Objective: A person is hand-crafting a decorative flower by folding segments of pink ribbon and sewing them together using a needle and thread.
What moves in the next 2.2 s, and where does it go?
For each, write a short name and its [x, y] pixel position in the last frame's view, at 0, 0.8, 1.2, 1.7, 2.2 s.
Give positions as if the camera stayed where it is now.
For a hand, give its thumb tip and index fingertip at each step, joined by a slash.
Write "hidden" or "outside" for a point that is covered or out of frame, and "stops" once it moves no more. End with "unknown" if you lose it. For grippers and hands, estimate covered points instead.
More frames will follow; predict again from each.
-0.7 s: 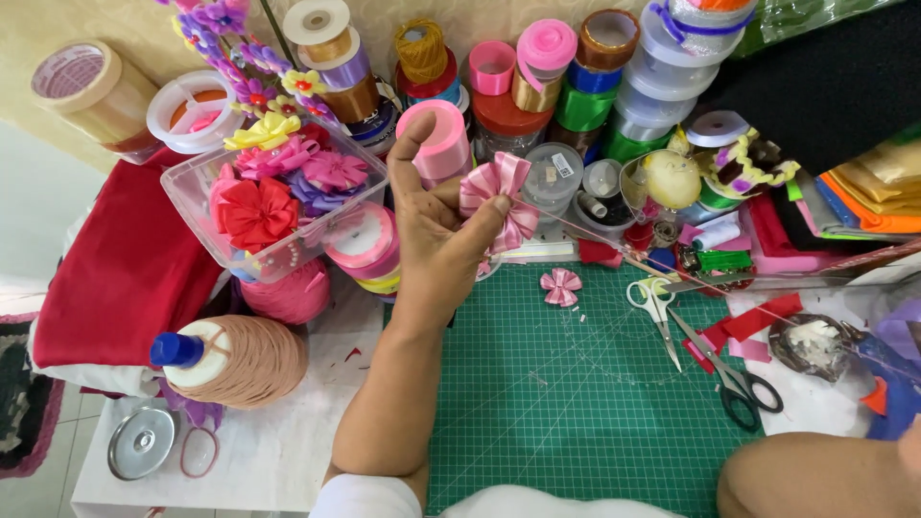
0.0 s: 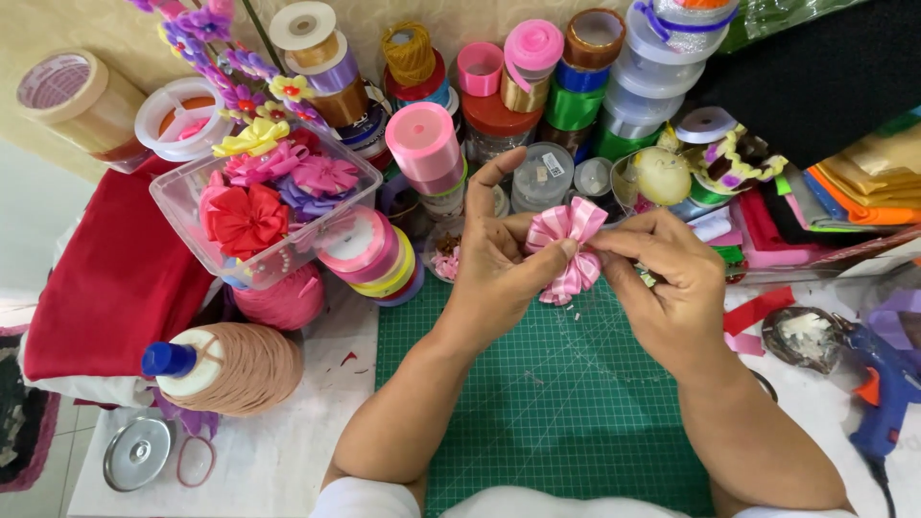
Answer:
sewing needle with thread: [590, 248] [595, 250] [593, 252] [583, 253] [617, 260]
left hand: [571, 240]/[528, 157] [585, 247]/[542, 163] [588, 250]/[549, 167] [586, 255]/[553, 169] [587, 244]/[549, 165]
right hand: [598, 249]/[589, 237] [602, 246]/[605, 244] [603, 250]/[600, 236] [594, 263]/[592, 247] [641, 267]/[636, 268]

